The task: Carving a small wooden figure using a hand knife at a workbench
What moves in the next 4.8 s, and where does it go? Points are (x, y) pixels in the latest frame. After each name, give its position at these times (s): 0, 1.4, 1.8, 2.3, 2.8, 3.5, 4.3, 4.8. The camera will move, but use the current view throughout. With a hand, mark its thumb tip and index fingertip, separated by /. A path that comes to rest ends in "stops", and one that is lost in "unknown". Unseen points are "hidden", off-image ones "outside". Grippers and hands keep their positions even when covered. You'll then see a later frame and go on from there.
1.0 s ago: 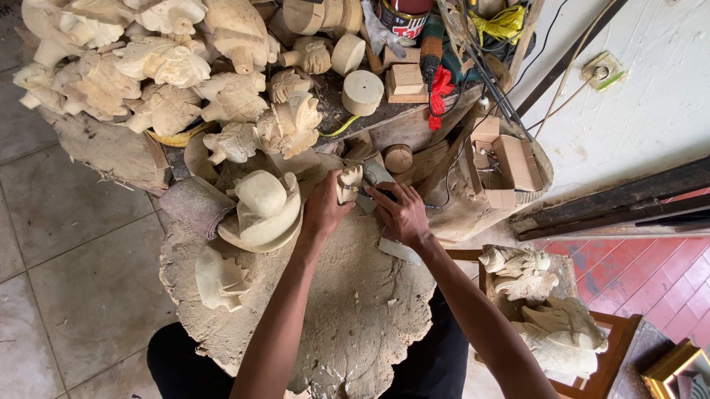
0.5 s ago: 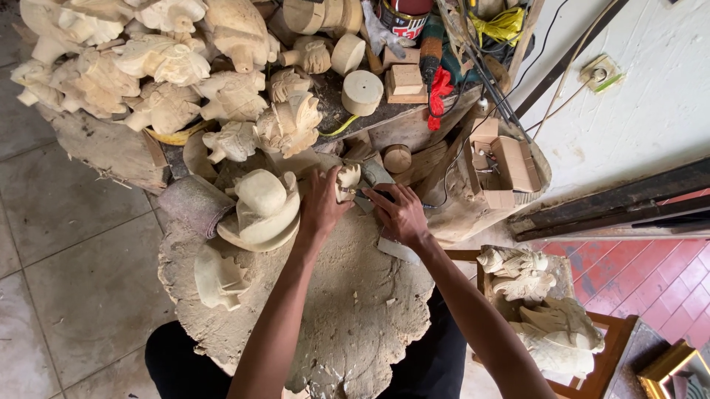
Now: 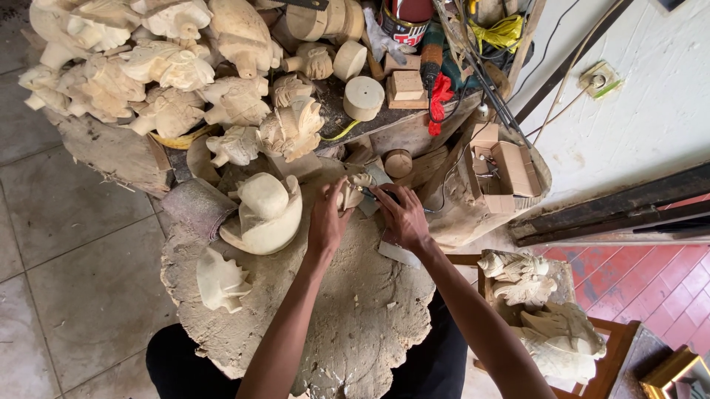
small carved wooden figure: (352, 191) (343, 179) stops
left hand: (352, 211)/(341, 178) (350, 192)/(336, 169) (350, 192)/(335, 170) (354, 194)/(341, 166) (353, 193)/(345, 160) stops

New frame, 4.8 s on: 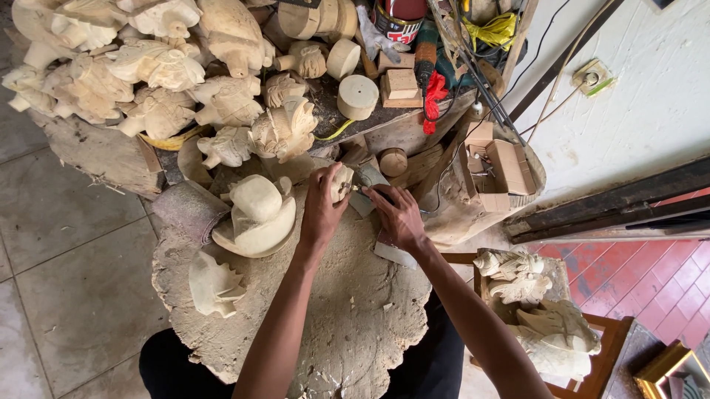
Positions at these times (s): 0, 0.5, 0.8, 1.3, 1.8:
left hand: (349, 196)/(338, 161) (348, 196)/(336, 160) (349, 197)/(337, 163) (345, 199)/(331, 175) (351, 208)/(337, 193)

